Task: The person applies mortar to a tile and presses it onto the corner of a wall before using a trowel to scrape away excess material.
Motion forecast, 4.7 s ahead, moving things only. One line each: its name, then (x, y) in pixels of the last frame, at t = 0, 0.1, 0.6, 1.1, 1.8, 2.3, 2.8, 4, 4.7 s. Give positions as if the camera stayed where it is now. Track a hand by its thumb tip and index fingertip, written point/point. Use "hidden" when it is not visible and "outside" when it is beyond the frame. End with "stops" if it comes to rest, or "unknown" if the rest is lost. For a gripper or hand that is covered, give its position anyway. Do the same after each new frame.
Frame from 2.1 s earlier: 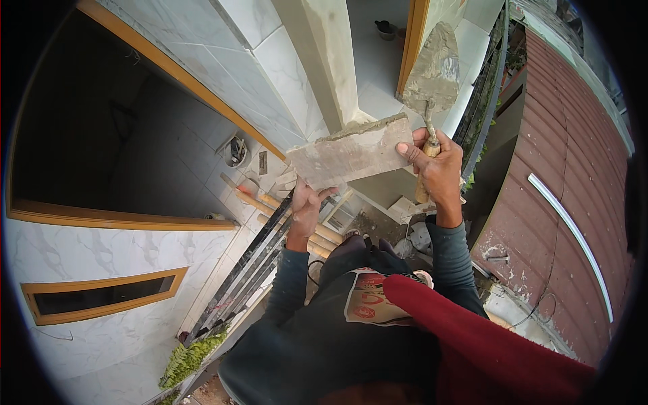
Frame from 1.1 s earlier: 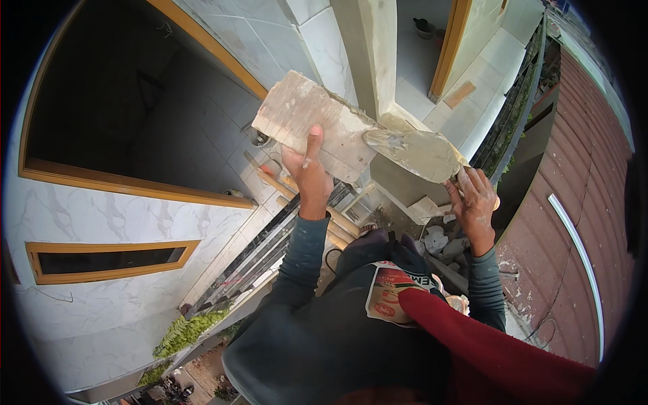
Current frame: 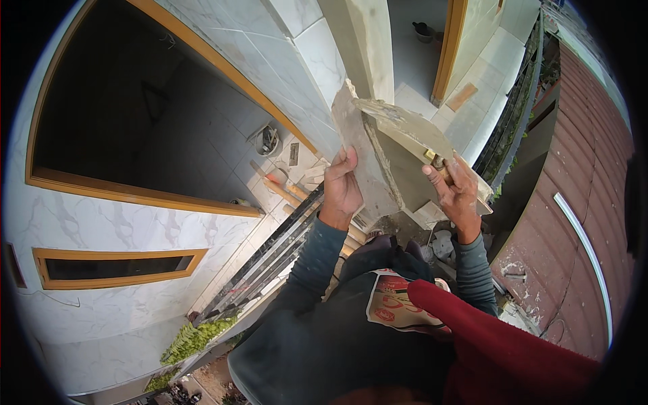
rectangular tile piece: (362, 152) (343, 147) (323, 151) (358, 150) (384, 120) (333, 126) (307, 159) (322, 40) (332, 14)
wooden-handled masonry trowel: (413, 135) (431, 120) (397, 125) (395, 98) (408, 24) (387, 22) (337, 17) (408, 57) (423, 89)
left hand: (353, 151)/(360, 132) (338, 149)/(350, 137) (341, 143)/(348, 138) (349, 147)/(364, 144) (395, 158)/(368, 121) (362, 153)/(320, 123) (336, 177)/(300, 156) (360, 59)/(294, 24) (376, 33)/outside
right hand: (426, 171)/(440, 161) (425, 170)/(436, 155) (409, 180)/(412, 166) (374, 186)/(387, 162) (404, 109)/(414, 110) (373, 82)/(369, 80) (312, 62)/(312, 64) (392, 112)/(393, 105) (410, 151)/(411, 143)

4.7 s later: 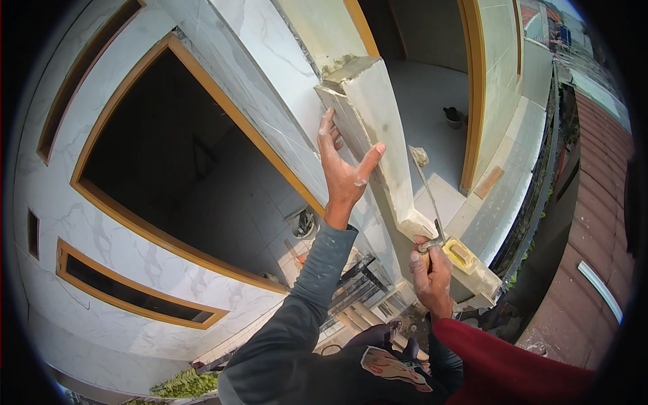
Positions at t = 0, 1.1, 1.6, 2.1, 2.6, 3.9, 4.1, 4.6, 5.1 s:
rectangular tile piece: (349, 130) (455, 257) (434, 249) (400, 253) (321, 137) (357, 111) (358, 110) (360, 108) (363, 108)
wooden-handled masonry trowel: (429, 194) (480, 315) (450, 295) (484, 257) (473, 250) (475, 265) stops
left hand: (384, 149)/(327, 112) (437, 253)/(453, 244) (411, 262)/(432, 253) (389, 260)/(401, 234) (340, 160)/(316, 132) (383, 134)/(346, 104) unknown
right hand: (414, 254)/(417, 245) (473, 340)/(484, 331) (455, 321)/(462, 309) (469, 289)/(478, 274) (456, 286)/(462, 279) (459, 302)/(462, 296) stops

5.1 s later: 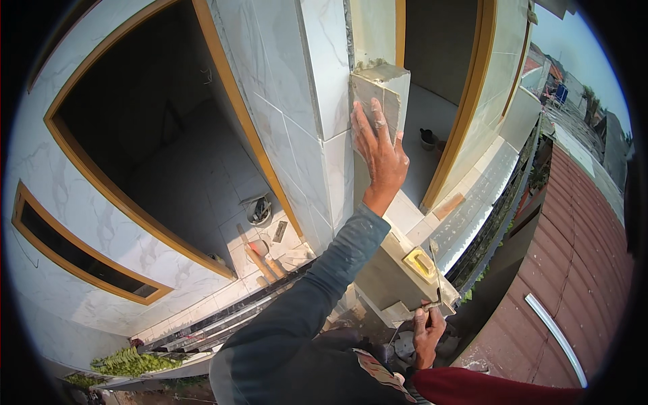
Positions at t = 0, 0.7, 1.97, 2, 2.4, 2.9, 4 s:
rectangular tile piece: (377, 111) (382, 115) (390, 116) (391, 117) (394, 118) (393, 119) (380, 119)
wooden-handled masonry trowel: (437, 277) (435, 278) (430, 100) (430, 101) (435, 109) (454, 94) (431, 95)
left hand: (399, 135)/(373, 100) (408, 133)/(375, 102) (414, 145)/(382, 102) (414, 146)/(382, 102) (415, 146)/(384, 103) (417, 147)/(387, 105) (407, 144)/(373, 105)
right hand: (419, 309)/(421, 304) (418, 309)/(420, 308) (445, 150)/(459, 148) (443, 151)/(457, 148) (439, 163)/(454, 163) (461, 150)/(477, 157) (451, 142)/(466, 146)

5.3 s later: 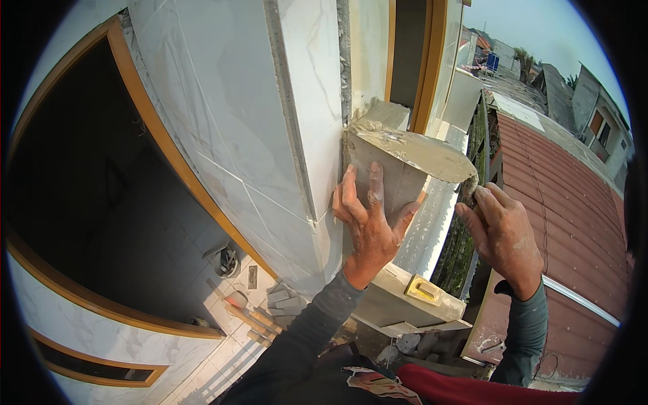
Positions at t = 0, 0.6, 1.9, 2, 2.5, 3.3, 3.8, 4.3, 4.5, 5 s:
wooden-handled masonry trowel: (430, 157) (448, 128) (420, 143) (419, 150) (424, 138) (434, 126) (440, 123) (422, 154) (438, 147) (462, 122)
right hand: (463, 212)/(476, 205) (469, 181)/(481, 181) (459, 189)/(470, 182) (460, 195)/(472, 187) (461, 181)/(471, 175) (466, 165)/(477, 160) (467, 170)/(479, 169) (462, 201)/(475, 196) (467, 203)/(482, 200) (475, 174)/(485, 179)

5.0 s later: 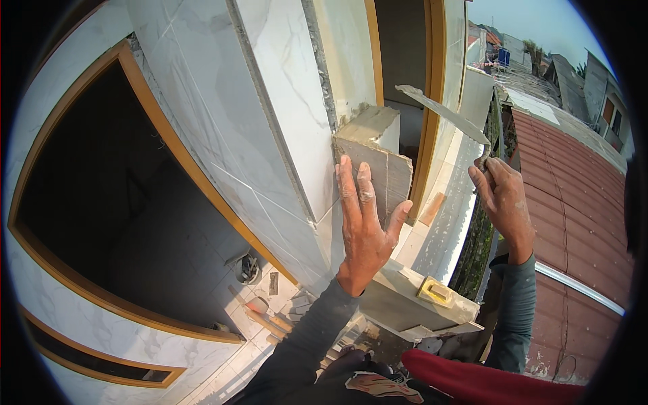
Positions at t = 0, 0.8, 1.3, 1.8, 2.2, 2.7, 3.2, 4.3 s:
rectangular tile piece: (375, 184) (357, 201) (357, 200) (355, 194) (353, 194) (358, 191) (361, 187) (371, 186)
wooden-handled masonry trowel: (456, 119) (383, 169) (359, 161) (350, 169) (374, 170) (394, 153) (387, 186) (437, 113)
left hand: (408, 204)/(364, 163) (378, 212)/(322, 172) (383, 215)/(322, 174) (388, 217)/(320, 174) (388, 216)/(323, 173) (392, 210)/(331, 167) (397, 207)/(344, 166) (404, 207)/(359, 165)
right hand: (473, 171)/(485, 175) (419, 212)/(411, 227) (407, 195)/(406, 209) (400, 196)/(395, 219) (417, 203)/(411, 224) (422, 185)/(409, 209) (419, 212)/(408, 232) (466, 150)/(477, 146)

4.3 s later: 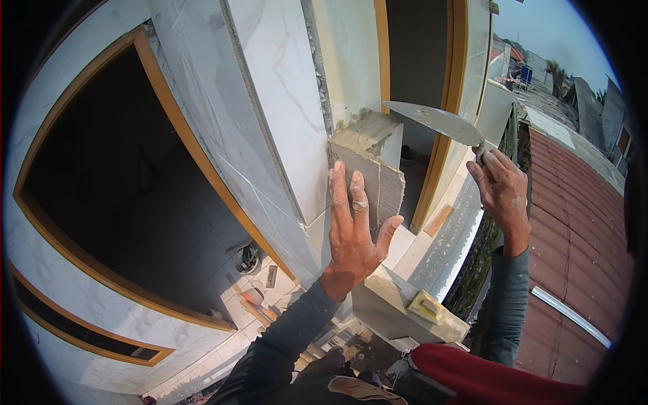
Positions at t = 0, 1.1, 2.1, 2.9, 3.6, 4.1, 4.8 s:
wooden-handled masonry trowel: (446, 124) (450, 121) (408, 150) (387, 158) (394, 168) (396, 192) (404, 191)
right hand: (472, 165)/(484, 162) (476, 161)/(486, 158) (431, 193)/(417, 209) (417, 200)/(403, 223) (427, 207)/(414, 229) (424, 221)/(413, 242) (437, 217)/(428, 236)

